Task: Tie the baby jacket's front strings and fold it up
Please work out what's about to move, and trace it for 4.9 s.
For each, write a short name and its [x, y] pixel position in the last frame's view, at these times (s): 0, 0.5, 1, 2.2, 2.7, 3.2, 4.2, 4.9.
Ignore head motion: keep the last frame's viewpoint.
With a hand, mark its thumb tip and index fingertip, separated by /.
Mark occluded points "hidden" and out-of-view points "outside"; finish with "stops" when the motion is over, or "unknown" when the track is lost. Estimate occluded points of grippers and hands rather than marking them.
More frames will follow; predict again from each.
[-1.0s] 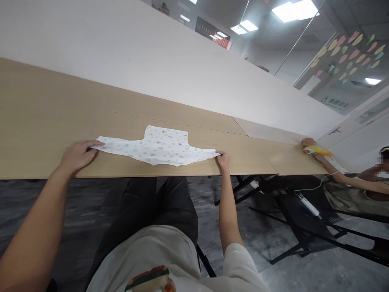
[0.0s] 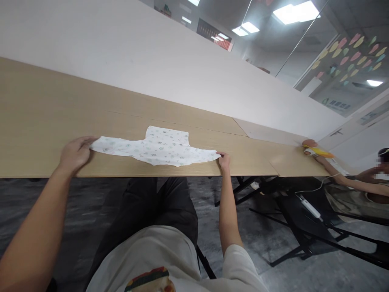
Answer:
left hand: [90, 143]/[96, 139] [100, 145]/[100, 143] stops

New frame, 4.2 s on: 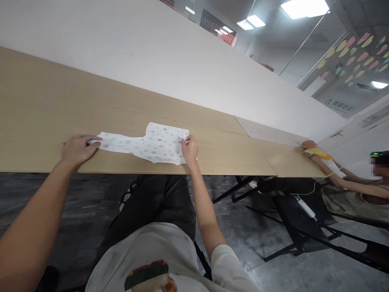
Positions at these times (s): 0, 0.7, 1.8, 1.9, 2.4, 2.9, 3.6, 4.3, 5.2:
left hand: [100, 143]/[100, 140] [100, 141]/[97, 138] [178, 154]/[181, 153] [176, 155]/[178, 154] [166, 156]/[168, 156] [151, 149]/[154, 144] [139, 157]/[144, 155] [139, 149]/[144, 147] [145, 132]/[143, 130]
right hand: [185, 141]/[185, 140] [160, 151]/[160, 151] [155, 207]/[152, 207] [155, 207]/[152, 208] [154, 205]/[152, 207] [154, 207]/[150, 207] [192, 162]/[187, 160] [194, 154]/[189, 154] [188, 138]/[189, 135]

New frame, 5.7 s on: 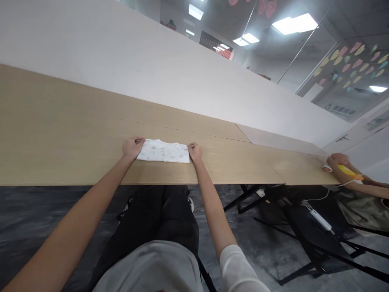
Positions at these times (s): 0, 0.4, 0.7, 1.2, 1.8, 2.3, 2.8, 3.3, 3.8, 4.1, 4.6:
white patterned baby jacket: [164, 152] [164, 150] [164, 150] [164, 153] [166, 154] [166, 154] [166, 154] [171, 133] [171, 143] [165, 161] [168, 159]
left hand: [144, 140]/[143, 140] [143, 139]/[144, 138] [143, 142]/[145, 140] [147, 144]/[147, 143] [149, 144]/[148, 144] [149, 143]/[149, 143] [152, 147]/[150, 145] [149, 115]/[146, 118] [154, 112]/[144, 107] [138, 143]/[131, 139] unknown
right hand: [188, 146]/[189, 145] [187, 145]/[186, 143] [187, 147]/[186, 146] [187, 147]/[184, 146] [190, 148]/[187, 146] [188, 148]/[186, 147] [186, 150]/[185, 146] [198, 123]/[197, 126] [199, 120]/[204, 122] [196, 150]/[199, 149] [210, 149]/[209, 149]

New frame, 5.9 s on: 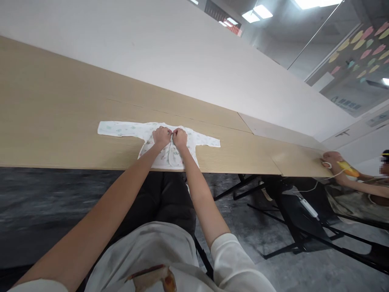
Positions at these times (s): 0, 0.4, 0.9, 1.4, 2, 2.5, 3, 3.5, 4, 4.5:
left hand: [170, 132]/[170, 133] [170, 131]/[171, 134] [171, 132]/[172, 134] [173, 133]/[173, 132] [171, 140]/[172, 141] [171, 140]/[171, 141] [174, 141]/[173, 139] [171, 140]/[172, 141] [169, 151]/[169, 152] [172, 148]/[171, 151]
right hand: [176, 133]/[173, 133] [177, 133]/[173, 134] [176, 133]/[173, 129] [179, 132]/[178, 128] [176, 135]/[174, 133] [176, 141]/[173, 137] [172, 138]/[173, 134] [179, 139]/[178, 133] [176, 151]/[171, 147] [176, 148]/[173, 143]

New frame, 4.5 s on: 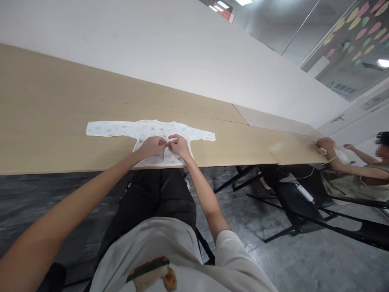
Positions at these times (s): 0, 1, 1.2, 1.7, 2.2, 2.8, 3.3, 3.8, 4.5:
left hand: [166, 145]/[165, 148] [163, 130]/[166, 129] [163, 129]/[166, 129] [164, 130]/[165, 130] [163, 129]/[164, 129] [164, 129]/[165, 129] [163, 129]/[165, 129] [160, 130]/[163, 130] unknown
right hand: [170, 145]/[167, 140] [166, 133]/[164, 130] [169, 131]/[167, 127] [169, 133]/[165, 128] [167, 134]/[163, 126] [167, 131]/[165, 125] [166, 132]/[165, 124] [167, 131]/[166, 129] [163, 136]/[164, 133]

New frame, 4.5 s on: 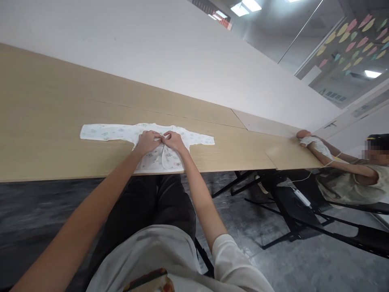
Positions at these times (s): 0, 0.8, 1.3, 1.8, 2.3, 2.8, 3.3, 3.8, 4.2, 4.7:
right hand: [162, 140]/[163, 137] [168, 140]/[165, 137] [167, 141]/[166, 137] [169, 141]/[168, 137] [164, 141]/[164, 141] [164, 151]/[163, 145] [169, 151]/[166, 145] stops

